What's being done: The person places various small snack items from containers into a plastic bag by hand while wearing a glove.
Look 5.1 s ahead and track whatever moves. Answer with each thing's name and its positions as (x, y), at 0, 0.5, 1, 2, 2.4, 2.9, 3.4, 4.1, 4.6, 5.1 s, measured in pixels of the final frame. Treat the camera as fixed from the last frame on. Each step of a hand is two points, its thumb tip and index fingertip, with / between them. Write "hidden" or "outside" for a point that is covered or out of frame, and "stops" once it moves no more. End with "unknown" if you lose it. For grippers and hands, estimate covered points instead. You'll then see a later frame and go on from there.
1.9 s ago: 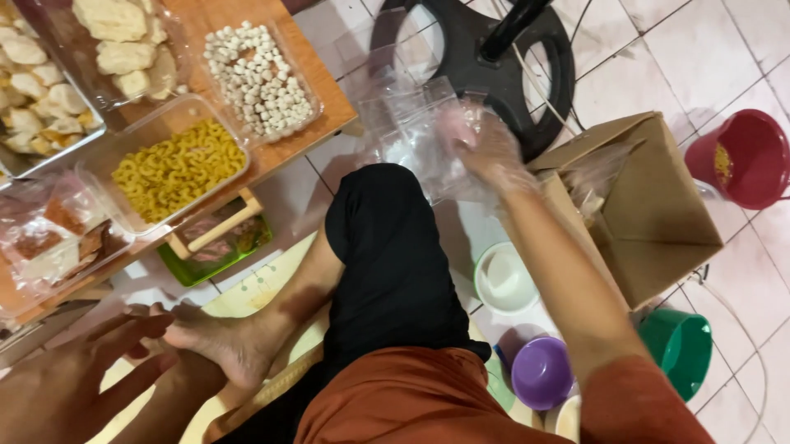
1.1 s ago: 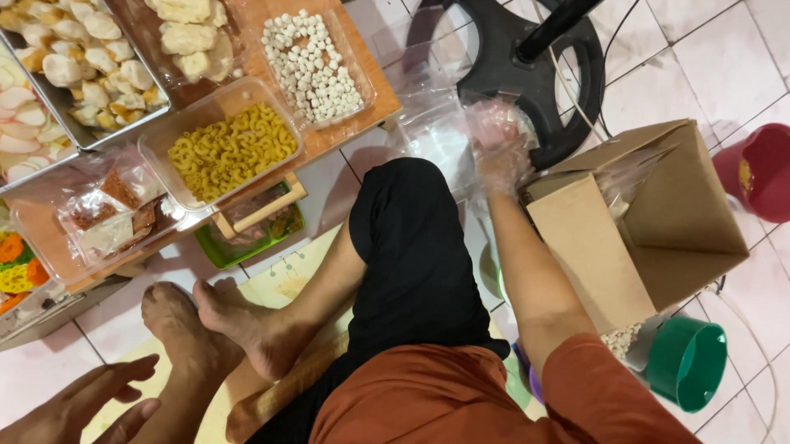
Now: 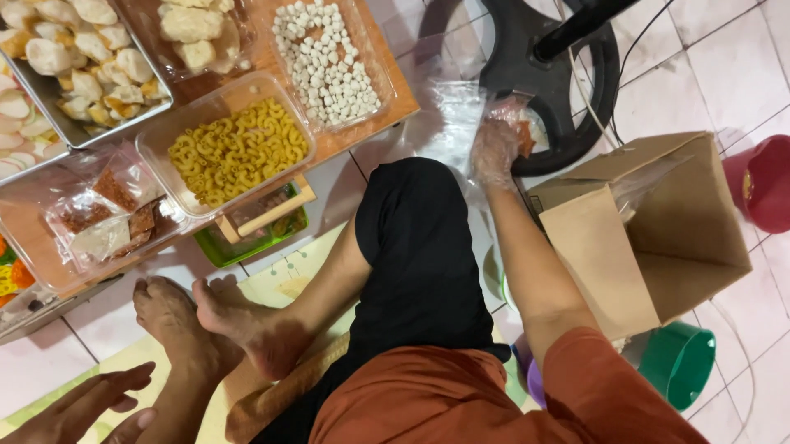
small clear packets of pink and red seasoning: (512, 126) (508, 116) (506, 114) (511, 112) (521, 101) (536, 20) (40, 234) (75, 236) (84, 229) (84, 229)
right hand: (483, 125)/(483, 127) (510, 125)/(519, 127) (491, 122)/(525, 122) (499, 117)/(515, 114) (513, 108)/(514, 111) (519, 17)/(532, 10) (22, 292)/outside (7, 298)/outside outside outside

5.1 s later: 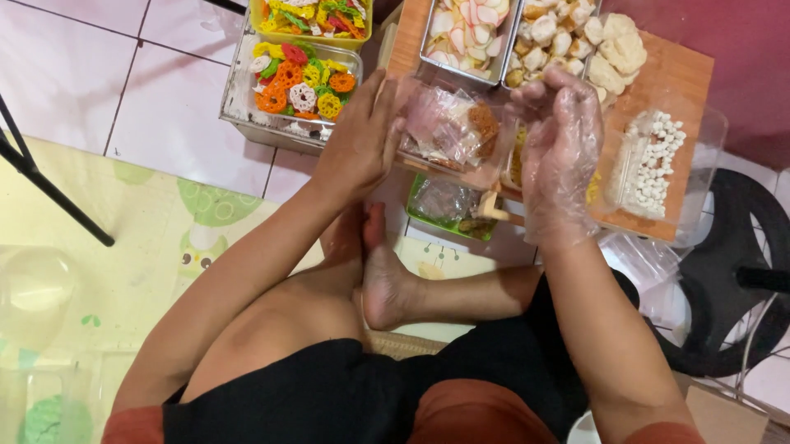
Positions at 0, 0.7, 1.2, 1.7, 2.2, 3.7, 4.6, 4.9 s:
clear plastic zip bag: hidden hidden hidden hidden hidden (667, 259) (573, 222) (543, 210)
left hand: (404, 121)/(393, 77) (364, 238)/(369, 246) (333, 226)/(350, 232) (286, 202)/(286, 184) (458, 243)/(455, 244) (463, 235)/(462, 229) (544, 193)/(541, 162) (523, 197)/(526, 183)
right hand: (560, 93)/(549, 76) (738, 250)/(735, 239) outside outside outside (674, 271)/(681, 278) (645, 196)/(659, 180) (597, 185)/(634, 134)

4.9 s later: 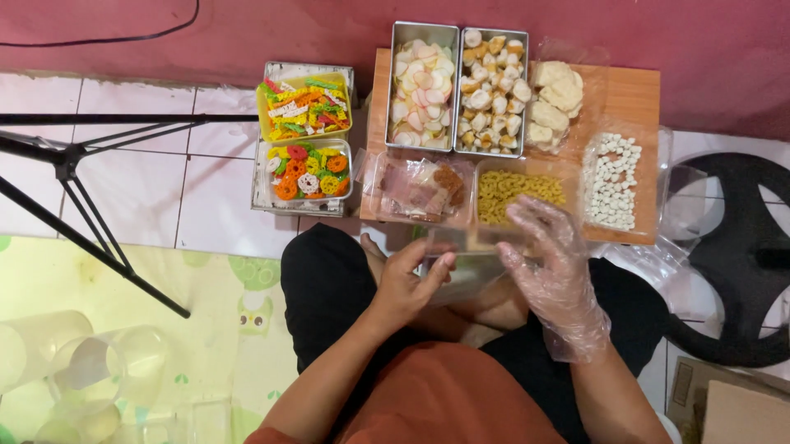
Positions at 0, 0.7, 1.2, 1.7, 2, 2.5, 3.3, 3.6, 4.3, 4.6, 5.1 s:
clear plastic zip bag: (469, 265) (476, 287) (479, 294) (459, 312) (455, 313) (453, 319) (335, 302) (347, 278) (364, 300) (354, 286) (333, 269)
left hand: (452, 258)/(455, 246) (463, 290)/(464, 282) (467, 295)/(461, 290) (445, 294)/(451, 277) (441, 295)/(449, 287) (454, 312)/(455, 306) (395, 325)/(401, 310) (344, 346)/(340, 300) (356, 329)/(411, 269) (351, 331)/(387, 258) (361, 321)/(365, 242)
right hand: (500, 244)/(513, 208) (499, 285)/(501, 287) (508, 285)/(503, 276) (486, 310)/(486, 302) (480, 302)/(480, 297) (461, 317)/(464, 309) (404, 319)/(419, 322) (407, 314)/(399, 299) (411, 344)/(400, 328) (416, 311)/(427, 307) (389, 340)/(373, 304)

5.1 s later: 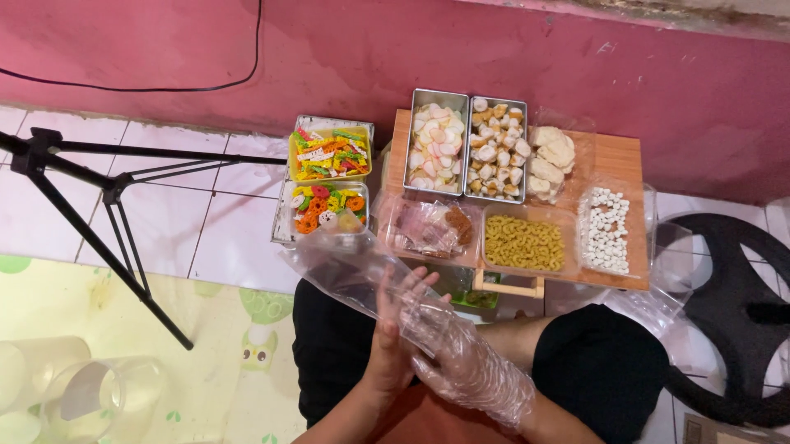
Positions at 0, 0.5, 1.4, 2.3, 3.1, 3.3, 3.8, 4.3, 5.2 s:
clear plastic zip bag: (363, 281) (372, 279) (262, 234) (241, 253) (243, 257) (245, 257) (241, 253) (243, 244) (245, 237)
left hand: (391, 325)/(390, 262) (387, 303)/(387, 256) (234, 239)/(271, 223) (218, 255)/(248, 240) (230, 260)/(248, 245) (233, 260)/(250, 246) (226, 256)/(249, 232) (223, 250)/(249, 222) (229, 246)/(255, 220)
right hand: (411, 352)/(399, 313) (409, 334)/(405, 295) (351, 175)/(349, 165) (338, 180)/(338, 178) (335, 219)/(335, 206) (342, 244)/(340, 234) (334, 244)/(337, 234) (329, 181)/(314, 164) (301, 172)/(301, 167)

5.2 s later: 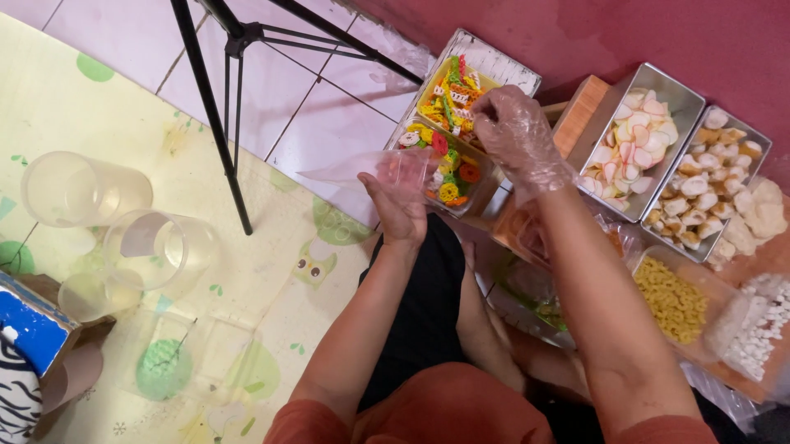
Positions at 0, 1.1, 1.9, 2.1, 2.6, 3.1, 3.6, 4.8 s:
clear plastic zip bag: (377, 169) (378, 168) (378, 171) (378, 170) (375, 170) (372, 170) (371, 176) (527, 280)
yellow spiral stick cracker: hidden hidden hidden (384, 171) (342, 163) (341, 162) (337, 171) (490, 271)
left hand: (357, 173)/(392, 152) (359, 173)/(391, 154) (360, 170)/(392, 151) (356, 174)/(390, 155) (356, 173)/(390, 160) (353, 172)/(388, 153) (350, 179)/(384, 155) (443, 284)/(548, 282)
right hand: (473, 120)/(474, 113) (462, 131)/(467, 120) (460, 175)/(464, 161) (469, 160)/(466, 147) (463, 131)/(458, 118) (459, 166)/(463, 156) (444, 192)/(458, 181) (575, 309)/(581, 299)

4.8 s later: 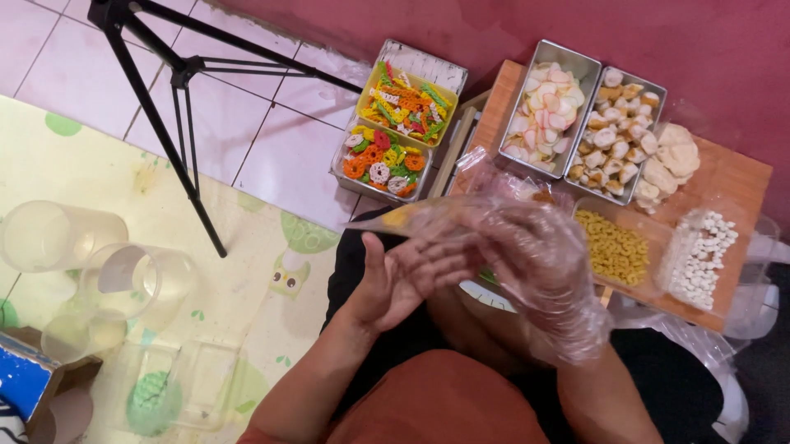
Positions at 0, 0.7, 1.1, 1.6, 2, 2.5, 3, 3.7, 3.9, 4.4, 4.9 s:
clear plastic zip bag: (430, 220) (509, 270) (505, 269) (496, 257) (488, 250) stops
yellow spiral stick cracker: (396, 217) (492, 272) hidden hidden hidden hidden hidden hidden hidden hidden hidden
round white cracker with pink rim: hidden hidden hidden hidden hidden hidden (555, 149) (494, 250) hidden hidden hidden
left hand: (357, 235)/(457, 224) (533, 315)/(465, 234) (500, 281)/(469, 237) (521, 277)/(474, 220) (516, 275)/(475, 216) (516, 274)/(472, 215) (514, 273)/(472, 214) (512, 269)/(476, 215) stops
right hand: (474, 238)/(475, 226) (546, 280)/(553, 283) (501, 289)/(502, 283) (552, 144)/(561, 132) (548, 115)/(555, 118) (551, 114)/(558, 117) (561, 149)/(563, 138) (505, 240)/(509, 228) (506, 238)/(513, 228) (539, 179)/(551, 171) (539, 140)/(542, 138)

